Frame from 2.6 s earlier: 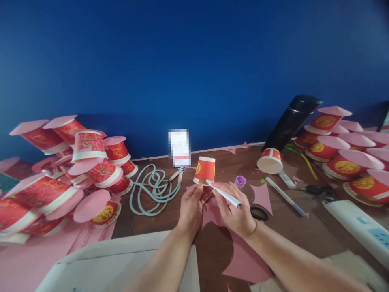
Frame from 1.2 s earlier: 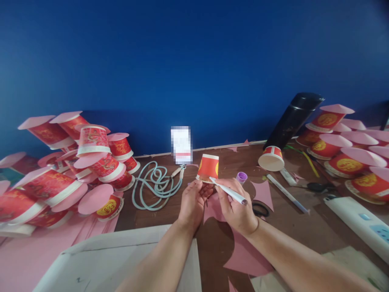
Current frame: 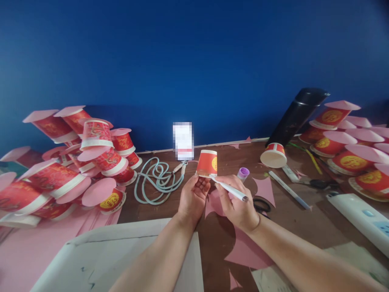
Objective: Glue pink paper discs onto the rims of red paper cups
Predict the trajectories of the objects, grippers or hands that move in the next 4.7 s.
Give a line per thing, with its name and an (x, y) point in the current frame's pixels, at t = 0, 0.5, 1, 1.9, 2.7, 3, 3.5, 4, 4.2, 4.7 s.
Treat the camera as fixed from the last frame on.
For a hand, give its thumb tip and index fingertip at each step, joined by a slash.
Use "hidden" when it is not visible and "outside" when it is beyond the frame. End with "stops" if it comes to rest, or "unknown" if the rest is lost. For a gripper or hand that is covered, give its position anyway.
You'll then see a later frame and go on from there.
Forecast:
white marker pen: (231, 189) (231, 190) (230, 190) (233, 189) (232, 189) (222, 204) (225, 193) (227, 189) (227, 189) (231, 183)
right hand: (220, 187)/(215, 180) (219, 188)/(214, 181) (220, 188)/(216, 180) (221, 186)/(218, 179) (221, 187)/(217, 180) (214, 200)/(206, 191) (216, 192)/(210, 180) (219, 188)/(213, 179) (221, 188)/(214, 179) (219, 187)/(221, 177)

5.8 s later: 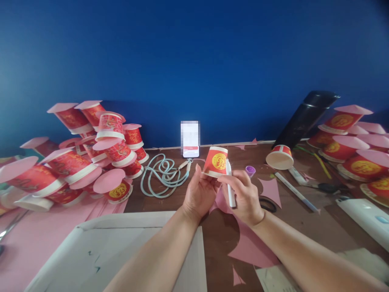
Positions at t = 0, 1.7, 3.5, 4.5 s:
red paper cup with gold emblem: (216, 162) (211, 164) (212, 174) (212, 174)
white marker pen: (230, 184) (239, 179) (238, 185) (240, 187)
left hand: (199, 165)/(214, 166) (226, 189)/(221, 175) (198, 165)/(211, 164) (200, 168)/(206, 166)
right hand: (224, 186)/(220, 179) (230, 183)/(231, 168) (228, 185)/(227, 167) (227, 183)/(225, 173)

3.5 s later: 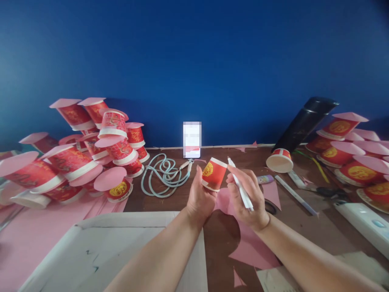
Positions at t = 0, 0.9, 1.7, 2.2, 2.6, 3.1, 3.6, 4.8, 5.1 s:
right hand: (231, 186)/(230, 168) (229, 184)/(227, 174) (230, 182)/(228, 175) (231, 182)/(229, 174) (230, 182)/(228, 176) (229, 183)/(227, 177) (228, 184)/(226, 179) (231, 181)/(230, 175) (231, 181)/(229, 175)

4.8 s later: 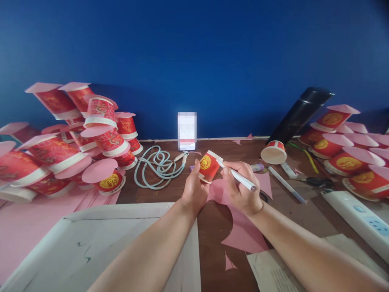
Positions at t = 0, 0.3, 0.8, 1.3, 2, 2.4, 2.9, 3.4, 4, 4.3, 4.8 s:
white marker pen: (239, 177) (239, 176) (238, 177) (238, 177) (235, 179) (233, 180) (230, 183) (231, 182) (231, 182) (232, 181) (235, 181)
right hand: (226, 172)/(224, 165) (225, 172)/(224, 165) (225, 172)/(223, 166) (225, 172)/(223, 166) (222, 175)/(219, 170) (221, 176)/(219, 172) (218, 179)/(216, 173) (219, 177)/(216, 172) (219, 178)/(217, 173) stops

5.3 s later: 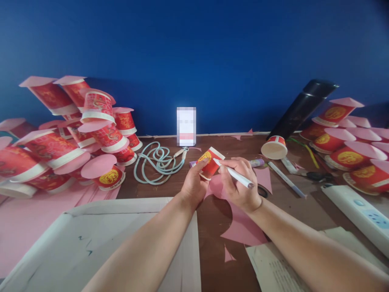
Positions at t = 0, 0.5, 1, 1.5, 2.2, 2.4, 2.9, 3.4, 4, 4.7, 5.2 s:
white marker pen: (236, 174) (235, 174) (235, 174) (235, 173) (232, 177) (235, 174) (235, 166) (230, 164) (238, 163) (236, 173) (236, 172)
left hand: (209, 159)/(211, 155) (206, 158)/(208, 155) (203, 158)/(204, 156) (205, 158)/(207, 154) (205, 158)/(208, 156) (205, 158)/(207, 155) (192, 153)/(201, 152) (197, 152)/(214, 154) (209, 158)/(211, 155) stops
right hand: (223, 170)/(221, 164) (223, 170)/(220, 164) (222, 170)/(220, 164) (223, 169)/(221, 163) (219, 173)/(217, 168) (222, 171)/(220, 164) (227, 165)/(224, 153) (219, 161)/(219, 151) (228, 163)/(227, 148) (224, 167)/(219, 158) (224, 167)/(220, 158)

